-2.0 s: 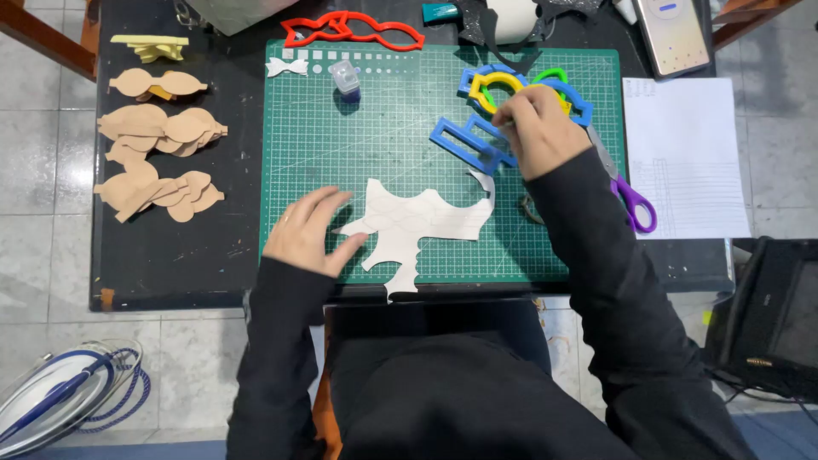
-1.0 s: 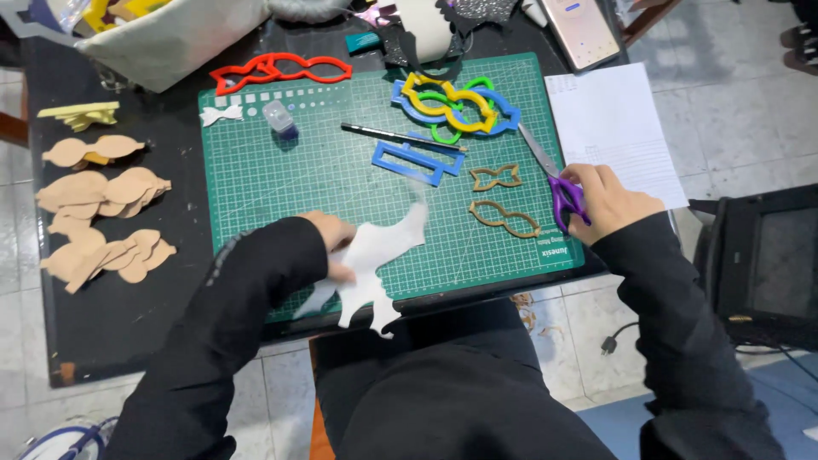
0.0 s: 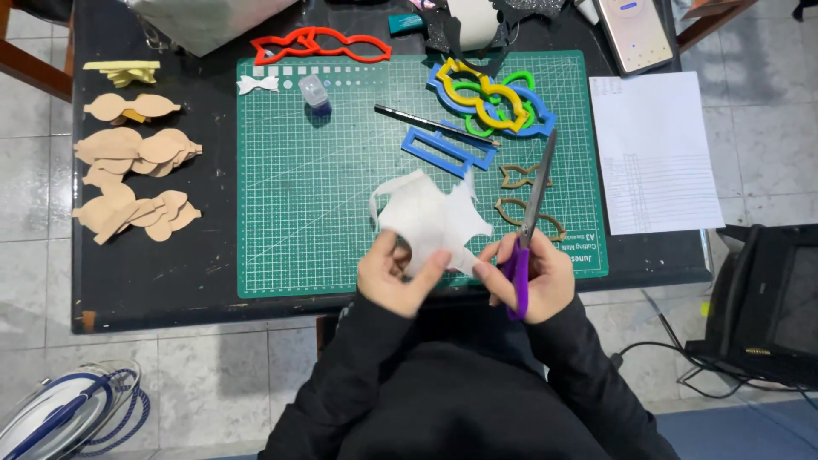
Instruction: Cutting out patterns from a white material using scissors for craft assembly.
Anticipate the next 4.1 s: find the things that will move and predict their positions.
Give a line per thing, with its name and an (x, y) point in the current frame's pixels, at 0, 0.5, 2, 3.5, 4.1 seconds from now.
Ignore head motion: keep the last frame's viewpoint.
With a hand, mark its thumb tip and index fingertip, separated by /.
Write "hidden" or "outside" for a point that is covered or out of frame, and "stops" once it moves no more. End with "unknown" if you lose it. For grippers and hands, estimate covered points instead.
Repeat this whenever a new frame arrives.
white fabric sheet: (432, 222) (405, 231) (414, 244) (393, 230) (421, 265)
purple-handled scissors: (523, 247) (509, 208) (542, 277) (627, 364) (538, 248)
left hand: (441, 265)/(413, 237) (450, 234)/(451, 243) (453, 241)/(464, 243) (425, 240)/(409, 224) (462, 268)/(420, 241)
right hand: (476, 267)/(498, 260) (484, 231)/(492, 214) (483, 268)/(518, 280) (615, 376)/(607, 356) (481, 259)/(508, 260)

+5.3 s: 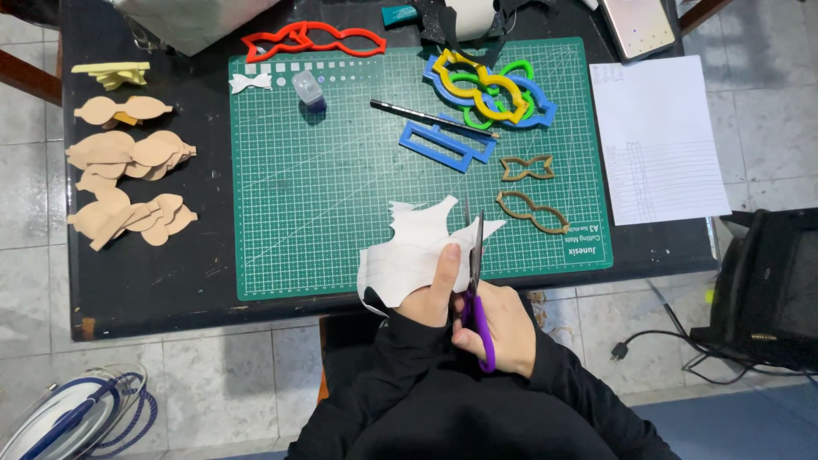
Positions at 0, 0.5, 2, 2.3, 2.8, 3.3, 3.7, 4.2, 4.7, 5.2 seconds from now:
white fabric sheet: (415, 256) (417, 256) (388, 217) (395, 223) (396, 223) (400, 223) (407, 230) stops
purple-handled scissors: (473, 293) (475, 294) (494, 313) (491, 306) (492, 308) (494, 309) (495, 308) (484, 308) stops
left hand: (454, 246)/(459, 282) (455, 248)/(478, 250) (432, 239)/(400, 184) (445, 253)/(418, 183) (449, 255)/(424, 182) (452, 256)/(428, 185) (453, 261)/(420, 193) (456, 266)/(427, 203) stops
right hand: (457, 334)/(460, 316) (452, 331)/(462, 313) (489, 357)/(499, 343) (479, 360)/(491, 334) (479, 361)/(492, 333) (480, 359)/(495, 337) (481, 354)/(489, 332) (474, 352)/(472, 334) (472, 350)/(478, 338) (476, 353)/(483, 342)

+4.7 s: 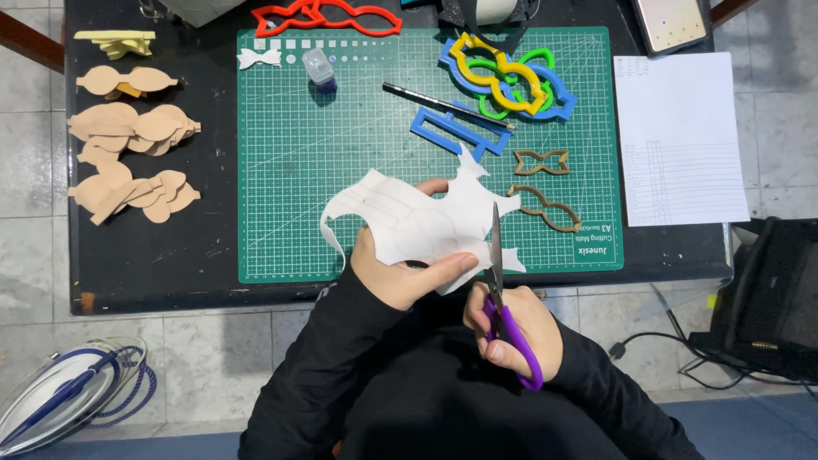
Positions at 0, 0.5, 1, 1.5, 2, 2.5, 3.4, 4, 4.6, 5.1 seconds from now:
white fabric sheet: (419, 221) (419, 218) (425, 215) (427, 215) (427, 217) (435, 215) (437, 216) (447, 213) (459, 215) (462, 215)
purple-handled scissors: (497, 305) (500, 308) (502, 305) (504, 305) (505, 309) (505, 306) (509, 310) (513, 310) stops
left hand: (469, 259)/(445, 189) (467, 260)/(446, 186) (471, 259)/(452, 188) (473, 264)/(458, 191) (470, 267)/(457, 195) (473, 264)/(458, 191) (474, 268)/(460, 190) (477, 271)/(454, 211) (473, 268)/(423, 180) (476, 275)/(429, 182)
right hand: (482, 348)/(487, 333) (485, 351)/(492, 338) (489, 348)/(495, 335) (492, 349)/(495, 334) (490, 356)/(504, 341) (492, 357)/(494, 334) (497, 361)/(509, 340) (505, 361)/(507, 338) (508, 363)/(520, 339) (509, 360)/(516, 335)

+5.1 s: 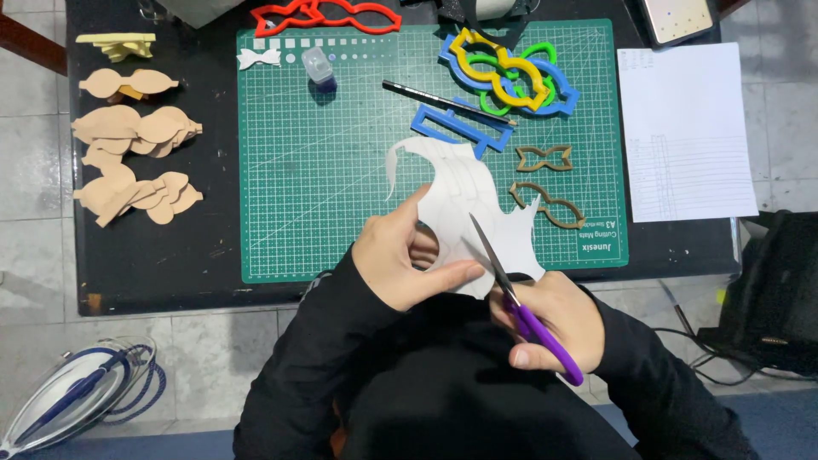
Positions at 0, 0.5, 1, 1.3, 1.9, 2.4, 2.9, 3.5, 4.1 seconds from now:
white fabric sheet: (463, 213) (469, 218) (472, 219) (473, 219) (470, 219) (460, 224) (459, 225) (457, 227) (459, 235)
purple-handled scissors: (518, 305) (518, 306) (517, 304) (517, 304) (517, 306) (502, 308) stops
left hand: (476, 272)/(429, 180) (477, 275)/(447, 182) (471, 270)/(459, 193) (470, 272)/(458, 192) (472, 260)/(452, 188) (478, 267)/(436, 192) (481, 266)/(440, 196) (474, 252)/(458, 256) (477, 258)/(472, 254)
right hand: (509, 357)/(518, 332) (511, 360)/(522, 334) (502, 363)/(521, 330) (501, 361)/(524, 333) (501, 359)/(522, 335) (488, 353)/(488, 336) stops

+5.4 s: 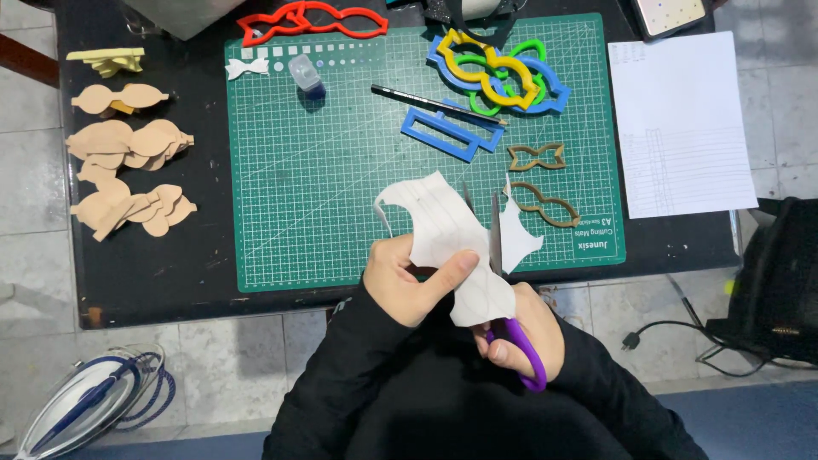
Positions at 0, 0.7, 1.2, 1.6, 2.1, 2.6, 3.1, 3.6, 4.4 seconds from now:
white fabric sheet: (452, 239) (454, 237) (457, 231) (455, 229) (460, 227) (463, 227) (470, 226) (478, 228) (482, 231)
purple-handled scissors: (504, 317) (508, 311) (507, 304) (508, 306) (508, 303) (512, 305) (513, 308) (516, 308) (524, 313)
left hand: (470, 258)/(457, 267) (468, 254)/(445, 255) (472, 260)/(447, 211) (471, 260)/(438, 204) (476, 263)/(438, 208) (474, 267)/(438, 197) (474, 266)/(448, 186) (478, 274)/(457, 191) (480, 281)/(463, 196)
right hand: (489, 348)/(484, 355) (491, 350)/(501, 342) (494, 349)/(488, 351) (495, 350)/(505, 339) (500, 355)/(498, 338) (501, 356)/(512, 335) (507, 362)/(513, 336) (511, 360)/(518, 335) (512, 366)/(532, 339)

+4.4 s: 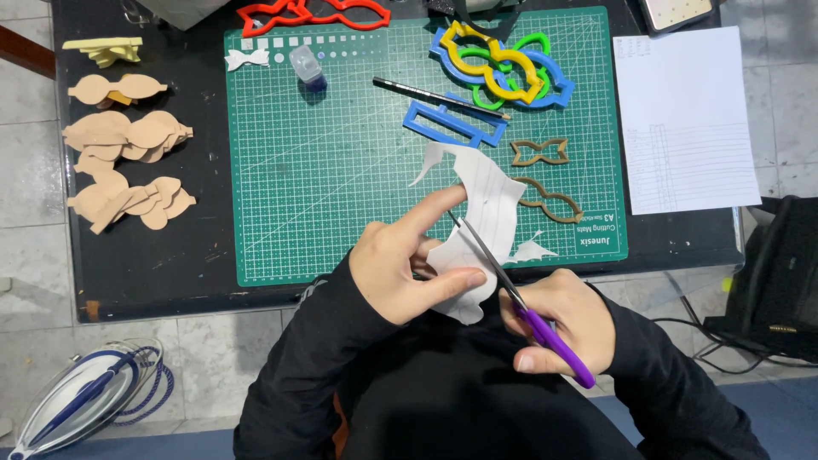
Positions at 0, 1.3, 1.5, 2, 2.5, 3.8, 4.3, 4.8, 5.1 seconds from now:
white fabric sheet: (484, 227) (476, 232) (476, 233) (498, 218) (487, 239) (475, 243) (491, 206) (495, 194) (490, 191)
purple-handled scissors: (525, 310) (502, 305) (503, 305) (505, 298) (521, 299) (529, 298) (512, 284) (504, 295) (511, 288)
left hand: (482, 278)/(465, 193) (481, 264)/(456, 187) (482, 266)/(454, 186) (473, 256)/(477, 241) (461, 249)/(432, 261) (463, 252)/(457, 256) (500, 243)/(486, 237) (475, 216)/(473, 210) (477, 228)/(471, 229)
right hand: (514, 363)/(533, 337) (489, 345)/(491, 341) (490, 345)/(492, 337) (483, 337)/(492, 324) (504, 354)/(524, 323) (509, 350)/(535, 328) (475, 315)/(493, 302) (478, 349)/(492, 324) (491, 353)/(503, 317)

